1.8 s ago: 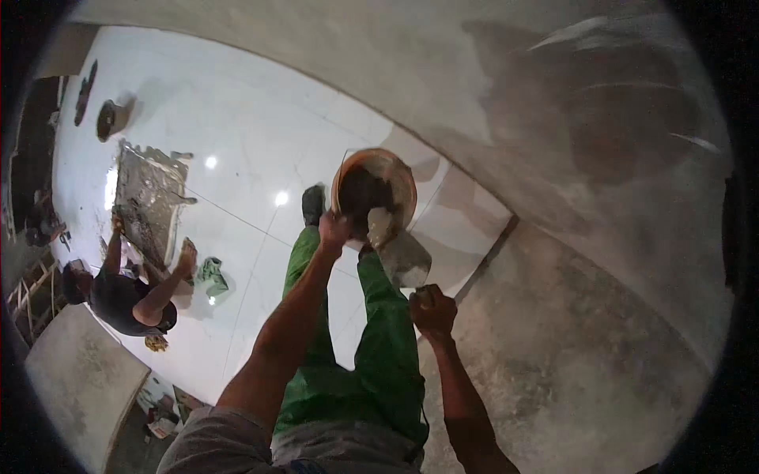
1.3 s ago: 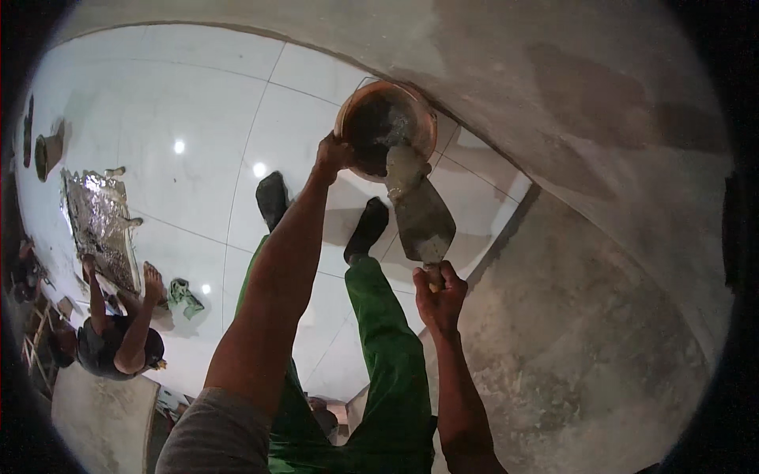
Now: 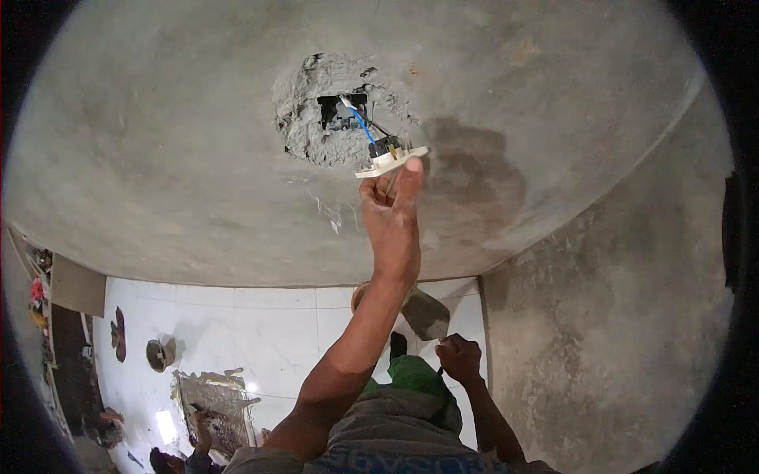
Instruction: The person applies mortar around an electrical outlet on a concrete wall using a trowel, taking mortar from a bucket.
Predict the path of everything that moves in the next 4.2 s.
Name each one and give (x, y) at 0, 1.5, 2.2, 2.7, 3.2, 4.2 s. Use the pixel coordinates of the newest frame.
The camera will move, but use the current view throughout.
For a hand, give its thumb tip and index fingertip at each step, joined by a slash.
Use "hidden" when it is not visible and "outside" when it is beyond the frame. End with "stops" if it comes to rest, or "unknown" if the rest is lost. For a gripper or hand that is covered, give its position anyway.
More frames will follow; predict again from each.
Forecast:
metal trowel: (427, 316) (429, 151) (409, 148) (425, 129) (426, 119) (408, 184)
white electrical outlet with wires: (390, 159) (287, 165) (303, 161) (300, 164) (301, 165) (294, 166)
left hand: (414, 168)/(395, 168) (275, 153)/(308, 178) (276, 149)/(309, 176) (274, 152)/(309, 173) stops
right hand: (438, 349)/(447, 345) (500, 201)/(515, 212) (464, 190)/(471, 176) (499, 160)/(506, 160) (491, 165)/(498, 169) (455, 223)/(462, 229)

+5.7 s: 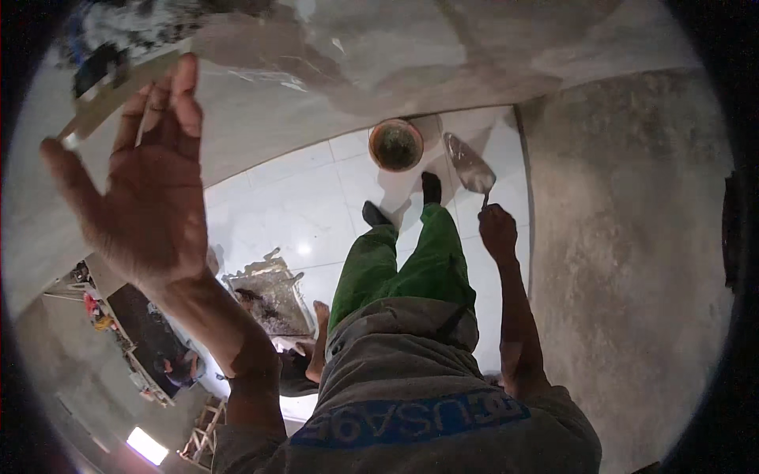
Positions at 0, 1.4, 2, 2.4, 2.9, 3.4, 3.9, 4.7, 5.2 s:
orange mortar bucket: (396, 145) (404, 146) (417, 154) stops
metal trowel: (471, 167) (406, 143) (412, 166) (410, 175) (420, 179) (435, 189) (483, 178) (429, 4) outside
white electrical outlet with wires: (119, 89) hidden hidden hidden hidden outside outside (158, 48) (141, 60)
left hand: (56, 160)/(146, 85) (386, 159)/(383, 158) (397, 168)/(396, 166) (369, 215)/(365, 213) (350, 263)/(350, 253) (361, 185)/(355, 160) outside (39, 141)/(132, 85) unknown
right hand: (479, 211)/(484, 213) (420, 146)/(419, 144) (427, 175)/(431, 174) (426, 193)/(429, 193) (436, 204)/(438, 209) (450, 227)/(456, 226) (506, 223)/(511, 220) (499, 71)/(514, 57) (365, 23)/(421, 39)

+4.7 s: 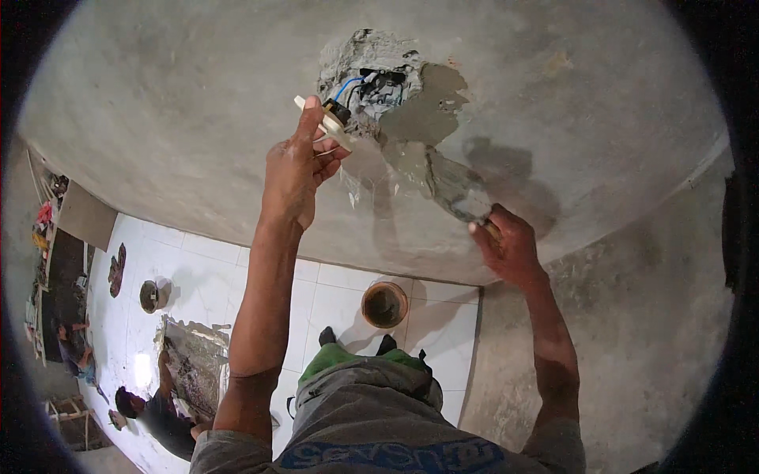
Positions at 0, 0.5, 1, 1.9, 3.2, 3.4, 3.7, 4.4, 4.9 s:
metal trowel: (457, 190) (398, 138) (410, 140) (403, 141) (382, 144) (401, 145) (436, 159) (442, 128) (430, 147)
white electrical outlet with wires: (327, 121) (318, 117) (308, 120) (309, 120) (306, 122) (302, 121) (308, 123) (301, 126) (313, 126)
left hand: (312, 101)/(333, 134) (311, 89)/(328, 131) (311, 89)/(318, 131) (307, 91)/(317, 132) (306, 88)/(319, 132) (301, 90)/(318, 132) (304, 91)/(324, 133) (299, 97)/(320, 131) (306, 97)/(326, 130)
right hand: (475, 228)/(484, 224) (427, 187)/(445, 205) (446, 188)/(457, 207) (437, 189)/(452, 211) (410, 194)/(417, 205) (427, 195)/(432, 206) (444, 208)/(445, 220) (463, 179)/(457, 198) (468, 191)/(478, 202)

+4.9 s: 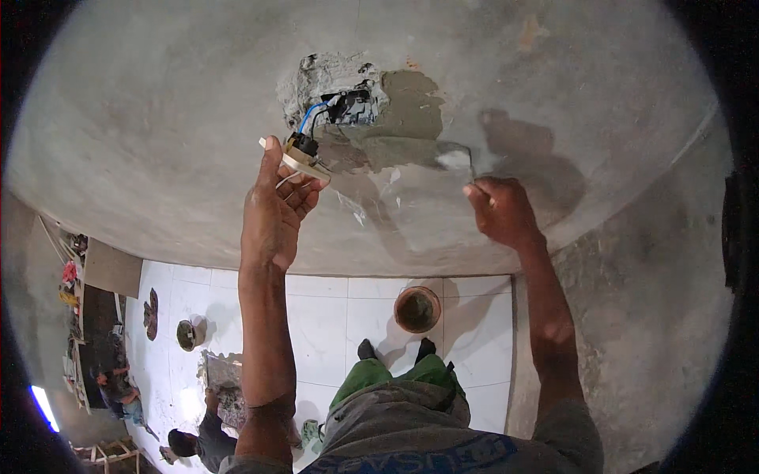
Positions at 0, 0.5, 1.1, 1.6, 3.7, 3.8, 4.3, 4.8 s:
metal trowel: (421, 153) (437, 117) (369, 189) (405, 175) (428, 322) (420, 321) (422, 321) (449, 326)
left hand: (270, 141)/(305, 165) (278, 146)/(306, 168) (274, 144)/(302, 167) (275, 147)/(308, 165) (408, 321)/(406, 319) (404, 321)/(402, 320) (408, 329)/(406, 328) (343, 400)/(326, 395)
right hand: (470, 192)/(484, 201) (475, 172)/(486, 196) (385, 222)/(393, 223) (438, 213)/(444, 220) (435, 322)/(437, 319) (426, 324)/(429, 321) (426, 342)/(429, 335) (446, 352)/(453, 345)

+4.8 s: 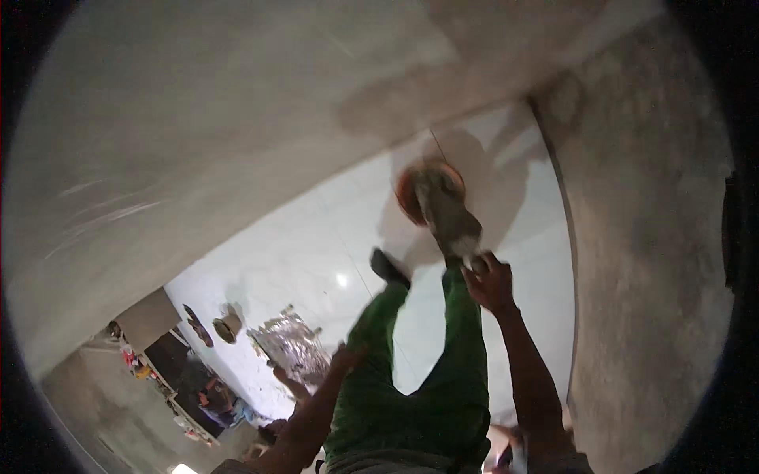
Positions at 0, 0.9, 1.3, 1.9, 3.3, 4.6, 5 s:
metal trowel: (453, 225) outside hidden hidden hidden hidden hidden
right hand: (461, 271)/(470, 256) (580, 303)/(630, 248) unknown

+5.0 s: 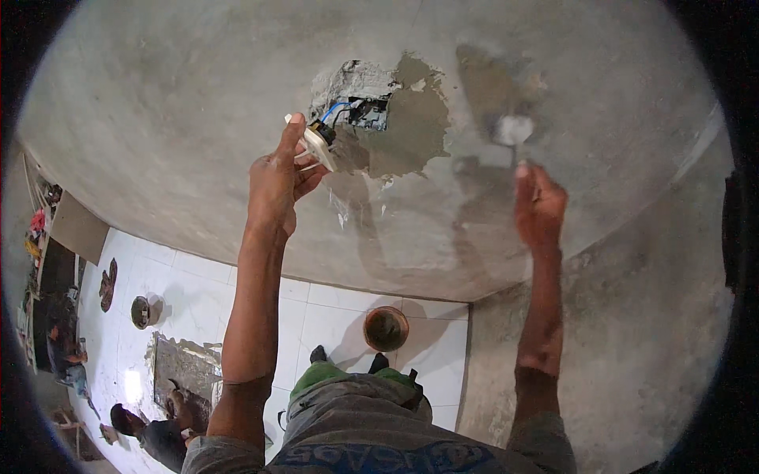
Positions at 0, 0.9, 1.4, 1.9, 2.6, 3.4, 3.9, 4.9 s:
metal trowel: (498, 101) (440, 139) (427, 151) (342, 170) (370, 196) (399, 180) (463, 273) (392, 333)
white electrical outlet with wires: (315, 141) (313, 141) (315, 141) (307, 140) (310, 140) (314, 142) (359, 158) hidden
left hand: (298, 117)/(317, 148) (297, 116)/(312, 149) (299, 115)/(303, 149) (298, 108)/(300, 147) (299, 111)/(303, 147) (299, 116)/(308, 149) (332, 149)/(355, 162) (368, 327)/(366, 326)
right hand: (512, 175)/(513, 180) (475, 188)/(476, 194) (435, 211)/(436, 212) (368, 216)/(372, 219) (404, 234)/(407, 234) (438, 221)/(444, 215) (456, 316)/(457, 316) (404, 351)/(408, 349)

